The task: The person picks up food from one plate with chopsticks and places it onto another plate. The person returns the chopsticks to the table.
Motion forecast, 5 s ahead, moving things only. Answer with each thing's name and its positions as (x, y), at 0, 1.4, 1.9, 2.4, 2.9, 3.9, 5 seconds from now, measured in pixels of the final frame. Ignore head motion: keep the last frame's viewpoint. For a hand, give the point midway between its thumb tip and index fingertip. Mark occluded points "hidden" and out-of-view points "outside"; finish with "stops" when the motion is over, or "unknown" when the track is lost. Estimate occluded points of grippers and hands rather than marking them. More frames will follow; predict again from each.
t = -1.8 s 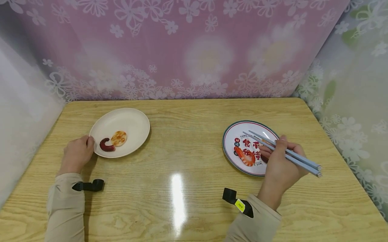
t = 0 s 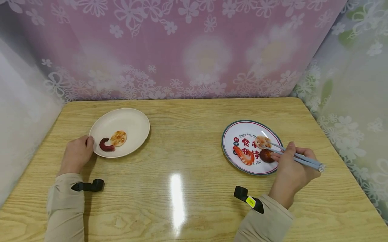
pair of light blue chopsticks: (292, 156) (293, 153) (292, 152) (290, 151) (288, 150) (283, 147) (265, 141)
pale lotus root slice: (263, 143) (249, 141) (246, 138) (245, 138) (242, 136) (238, 132) (221, 124)
right hand: (295, 144) (293, 140) (292, 139) (289, 137) (287, 135) (283, 132) (264, 126)

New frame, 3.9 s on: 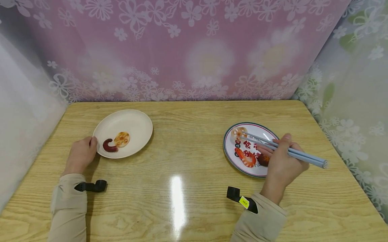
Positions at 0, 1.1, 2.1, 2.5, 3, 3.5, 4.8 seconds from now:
pair of light blue chopsticks: (284, 149) (267, 143) (241, 136) (230, 135) (214, 134) (194, 136) (166, 144)
pale lotus root slice: (239, 134) (222, 125) (201, 122) (190, 120) (178, 121) (159, 123) (141, 132)
right hand: (285, 134) (266, 128) (241, 124) (229, 122) (214, 122) (192, 124) (164, 136)

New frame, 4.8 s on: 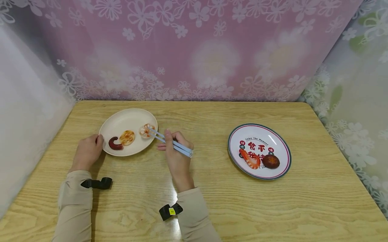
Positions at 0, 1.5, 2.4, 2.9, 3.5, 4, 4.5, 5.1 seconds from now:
pair of light blue chopsticks: (172, 143) (177, 142) (192, 139) (218, 140) (276, 152) (290, 158) stops
orange shrimp: (250, 160) (250, 160) (250, 160) (250, 160) (250, 160) (250, 160) (251, 161) (242, 152)
right hand: (169, 136) (175, 134) (188, 131) (214, 131) (272, 141) (286, 146) (288, 146) (290, 142)

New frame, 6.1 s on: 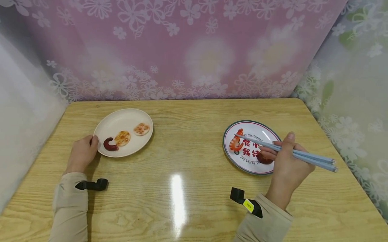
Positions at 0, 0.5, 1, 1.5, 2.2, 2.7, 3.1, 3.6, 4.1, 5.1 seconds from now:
pair of light blue chopsticks: (286, 151) (286, 151) (283, 149) (286, 150) (280, 147) (266, 142) (254, 140) (241, 136) (223, 134) (186, 135)
orange shrimp: (235, 142) (235, 142) (234, 142) (235, 141) (227, 136) (216, 134) (207, 132) (195, 128) (182, 125) (150, 127)
right hand: (287, 135) (286, 135) (285, 134) (288, 134) (280, 130) (266, 127) (255, 125) (241, 122) (225, 120) (188, 123)

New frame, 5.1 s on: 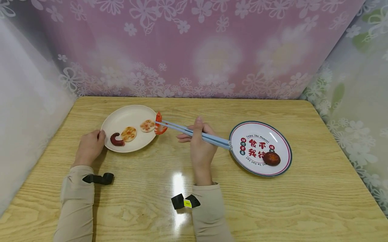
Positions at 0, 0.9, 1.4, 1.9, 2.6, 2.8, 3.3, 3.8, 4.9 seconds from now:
pair of light blue chopsticks: (194, 134) (168, 141) (166, 142) (165, 142) (168, 141) (169, 140) (179, 137) (215, 134) (321, 161)
orange shrimp: (159, 124) (140, 135) stops
right hand: (196, 122) (170, 132) (166, 133) (166, 135) (168, 134) (170, 133) (178, 130) (211, 126) (313, 144)

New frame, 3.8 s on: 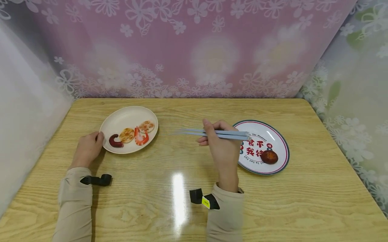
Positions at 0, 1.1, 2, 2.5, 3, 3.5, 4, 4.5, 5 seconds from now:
pair of light blue chopsticks: (212, 134) (317, 158) (327, 196) (312, 196) (303, 190) (297, 184) (294, 181) (285, 178) (288, 180)
brown shiitake mushroom: (269, 157) (269, 157) (269, 157) (267, 155) (262, 151) (258, 149) (255, 149) (244, 148) (244, 149)
right hand: (208, 126) (309, 142) (331, 182) (316, 183) (308, 177) (304, 173) (298, 169) (286, 166) (292, 166)

